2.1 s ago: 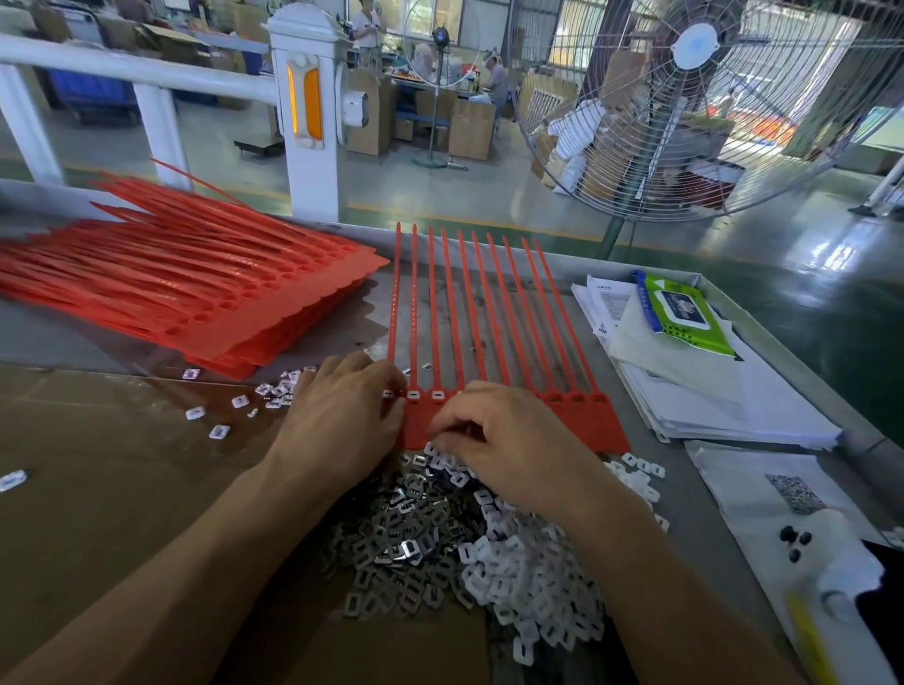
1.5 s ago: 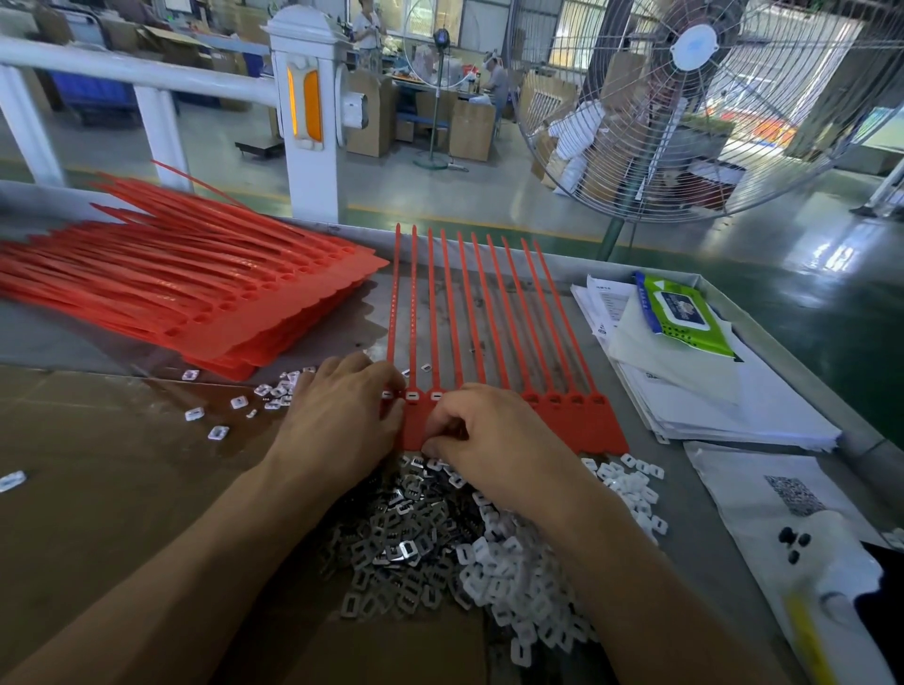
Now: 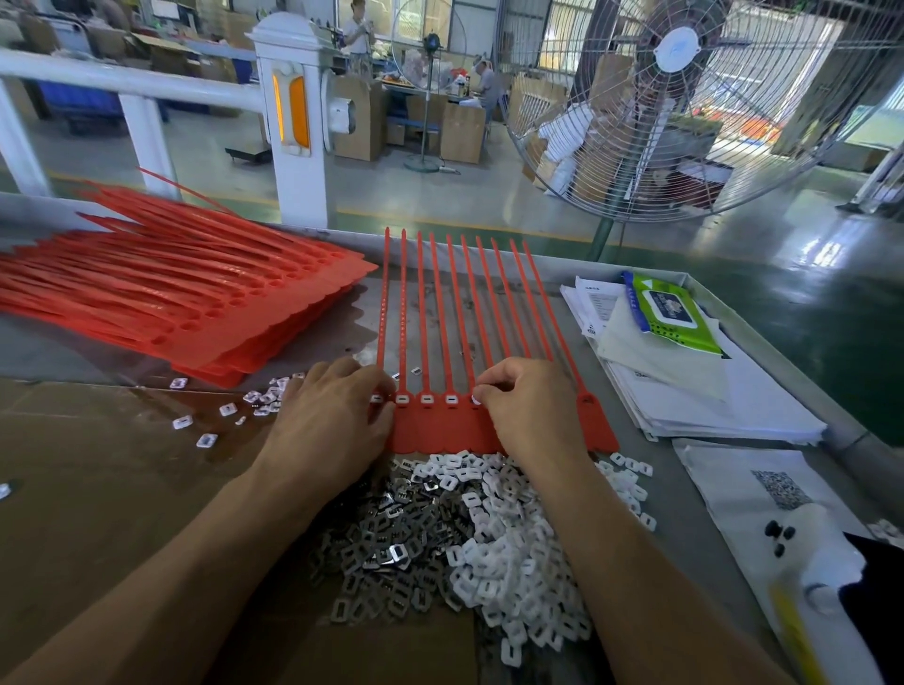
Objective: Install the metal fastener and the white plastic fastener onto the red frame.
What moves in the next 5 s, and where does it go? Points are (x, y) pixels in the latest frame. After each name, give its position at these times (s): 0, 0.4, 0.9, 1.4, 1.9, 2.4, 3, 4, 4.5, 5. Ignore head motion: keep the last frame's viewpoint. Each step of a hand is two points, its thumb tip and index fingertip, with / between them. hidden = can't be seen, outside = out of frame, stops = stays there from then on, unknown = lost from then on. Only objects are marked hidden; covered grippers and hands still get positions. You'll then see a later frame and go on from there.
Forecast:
right hand: (479, 383)/(476, 380) (498, 389)/(483, 383) (470, 405)/(469, 407) (480, 385)/(479, 388) (485, 389)/(476, 377) (482, 394)/(469, 379) (479, 390)/(468, 379) (478, 392)/(475, 381) (486, 397)/(469, 384) (495, 397)/(478, 369)

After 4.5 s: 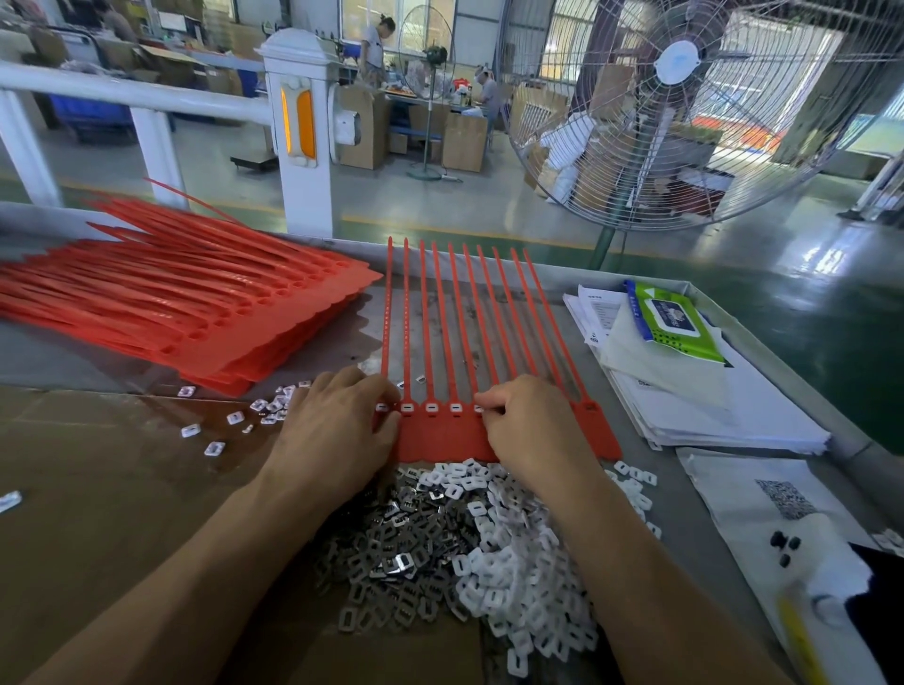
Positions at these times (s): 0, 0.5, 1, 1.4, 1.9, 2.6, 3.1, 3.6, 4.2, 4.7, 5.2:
white plastic fastener: hidden hidden hidden hidden (430, 463) (501, 404) (504, 408) (518, 392) (502, 405) (501, 406) hidden
right hand: (491, 406)/(474, 393) (501, 405)/(483, 378) (497, 415)/(469, 406) (419, 471)/(428, 460) (430, 452)/(436, 460) (498, 383)/(498, 390) (500, 386)/(497, 384) (522, 379)/(518, 389) (509, 386)/(504, 396) (505, 393)/(503, 398) (525, 411)/(498, 402)

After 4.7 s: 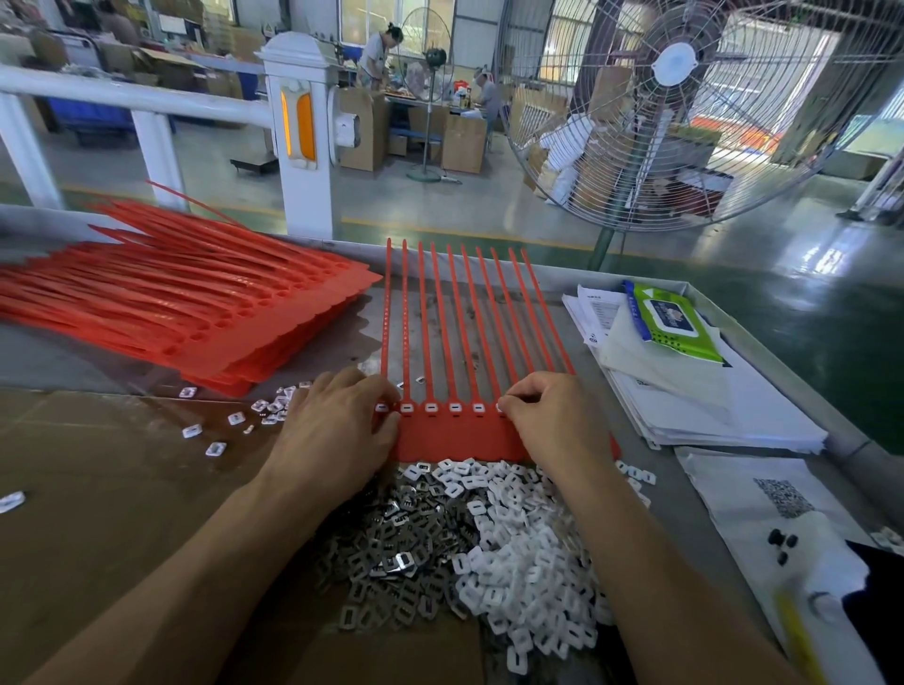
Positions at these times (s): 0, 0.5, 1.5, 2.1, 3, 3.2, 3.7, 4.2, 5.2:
white plastic fastener: hidden hidden (466, 479) (471, 441) (532, 387) (535, 392) (529, 396) (524, 406) hidden
right hand: (503, 393)/(502, 398) (523, 411)/(497, 403) (459, 477)/(464, 466) (473, 436)/(478, 438) (534, 383)/(533, 387) (533, 388)/(530, 383) (533, 395)/(524, 382) (532, 402)/(515, 391) (543, 417)/(525, 427)

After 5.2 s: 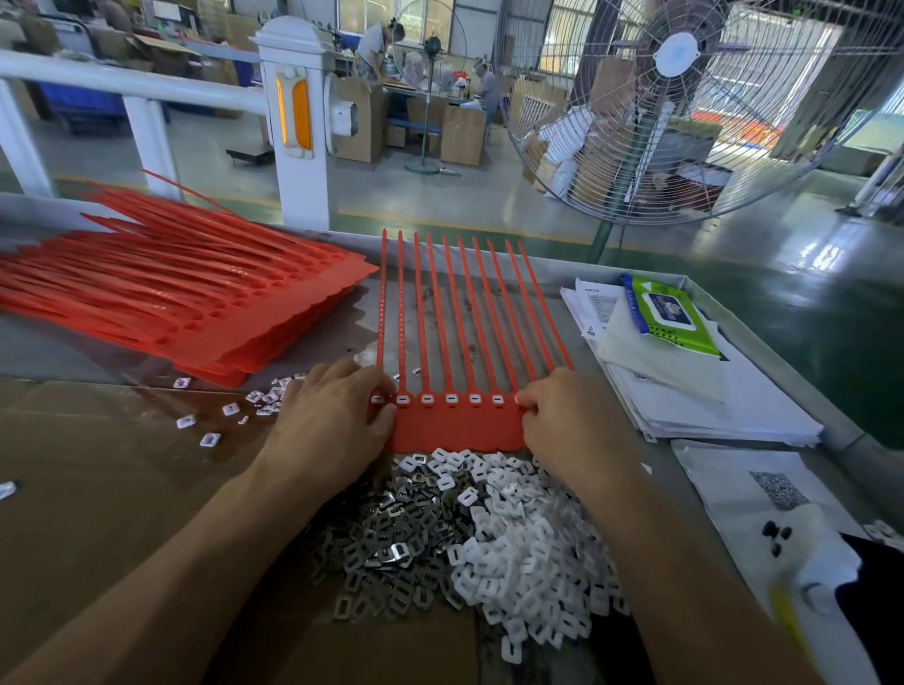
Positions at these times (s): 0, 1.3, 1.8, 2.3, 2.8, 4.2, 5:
white plastic fastener: hidden (473, 450) (549, 393) (542, 397) (542, 397) hidden hidden
right hand: (540, 409)/(522, 419) (465, 440)/(478, 445) (557, 379)/(550, 387) (550, 380)/(542, 389) (548, 380)/(543, 386) (482, 412)/(481, 418) (450, 447)/(455, 447)

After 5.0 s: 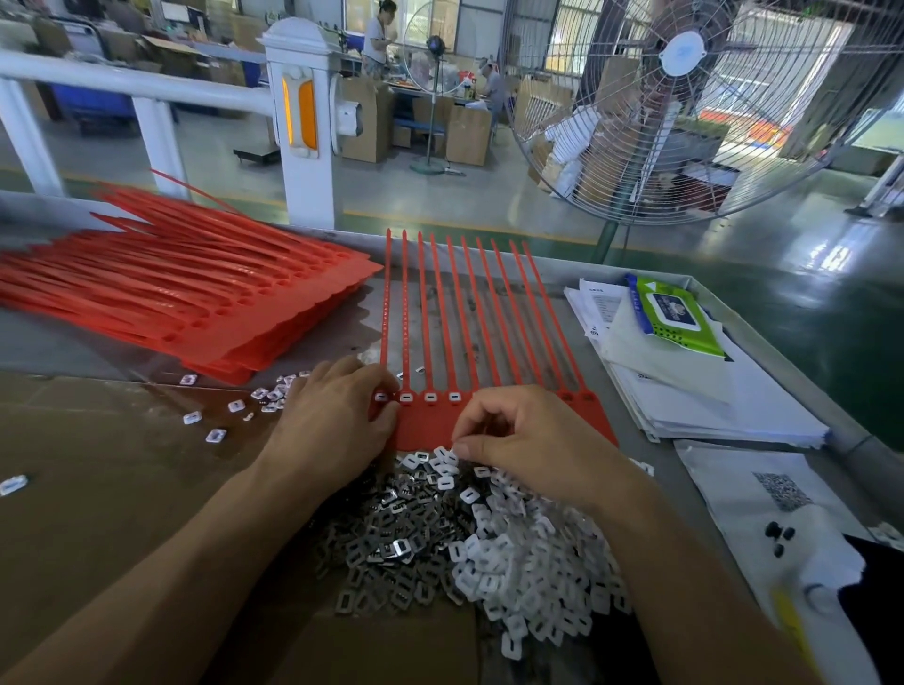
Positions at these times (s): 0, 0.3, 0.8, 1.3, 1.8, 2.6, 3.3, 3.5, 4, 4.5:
white plastic fastener: (455, 451) (490, 393) (534, 394) (569, 395) stops
white plastic fastener: hidden hidden hidden hidden hidden hidden hidden (476, 469) (500, 410) (593, 389)
right hand: (453, 445)/(458, 445) (494, 388)/(489, 384) (578, 365)/(577, 361) (574, 377)/(569, 391) (568, 385)/(569, 393) (574, 385)/(573, 392) (481, 446)/(486, 446) (472, 473)/(476, 463) (499, 411)/(503, 409) (596, 386)/(593, 380)

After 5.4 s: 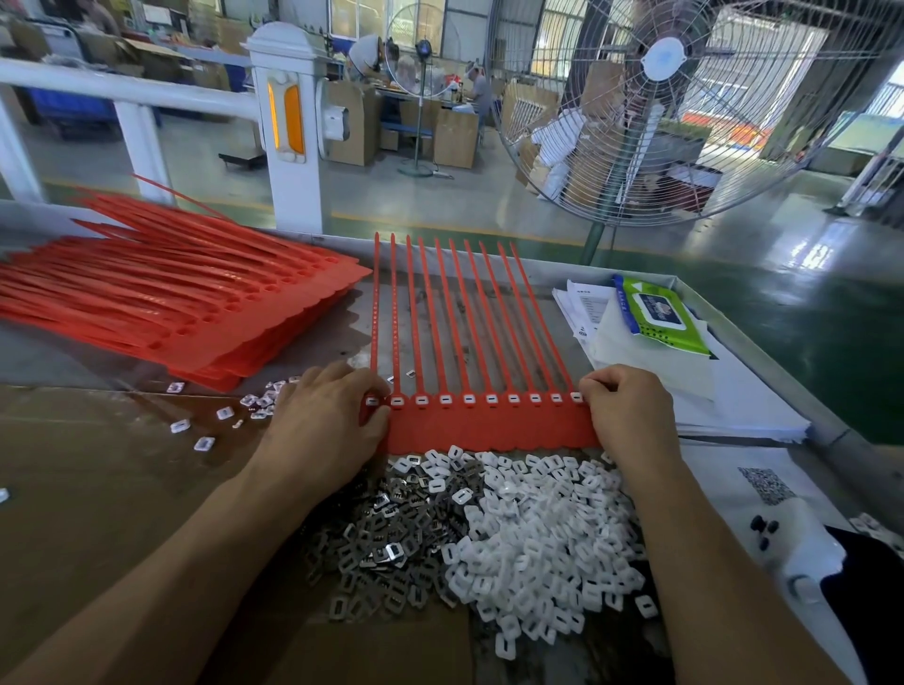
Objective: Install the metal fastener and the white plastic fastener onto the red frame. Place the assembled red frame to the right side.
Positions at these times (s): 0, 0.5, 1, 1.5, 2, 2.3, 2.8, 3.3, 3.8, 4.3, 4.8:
red plastic frame of ten seal ties: (465, 371) (465, 371) (465, 371) (465, 371) (468, 365) (469, 374) (505, 336) (644, 337) (614, 334) stops
white plastic fastener: (468, 398) (468, 398) (468, 398) (468, 398) (470, 390) (469, 400) (493, 352) (618, 328) (587, 330) stops
white plastic fastener: (492, 398) (492, 398) (492, 398) (492, 398) (494, 386) (493, 399) (516, 352) (632, 334) (600, 339) stops
white plastic fastener: (513, 398) (513, 398) (513, 398) (513, 398) (516, 382) (515, 397) (539, 354) (647, 342) (611, 350) stops
white plastic fastener: (535, 397) (535, 397) (535, 397) (535, 397) (540, 378) (539, 393) (563, 353) (666, 350) (625, 362) stops
white plastic fastener: (557, 397) (557, 397) (557, 397) (557, 397) (563, 373) (560, 389) (590, 354) (685, 362) (641, 375) stops
white plastic fastener: (576, 397) (574, 397) (576, 399) (577, 399) (592, 382) (602, 371) (620, 350) (713, 379) (660, 390) stops
left hand: (387, 402)/(389, 383) (388, 402)/(389, 386) (389, 402)/(390, 385) (389, 403)/(389, 389) (389, 403)/(390, 385) (389, 403)/(390, 385) (389, 406)/(381, 359) (390, 406)/(388, 375) (389, 404)/(385, 377) (388, 403)/(386, 379) (290, 310)/(317, 330)
right hand: (587, 379)/(578, 386) (573, 387)/(575, 394) (588, 387)/(580, 392) (583, 387)/(579, 393) (566, 363)/(567, 369) (561, 373)/(561, 386) (608, 336)/(591, 356) (707, 361)/(694, 362) (630, 375)/(605, 384) (602, 372)/(579, 353) (570, 359)/(559, 354)

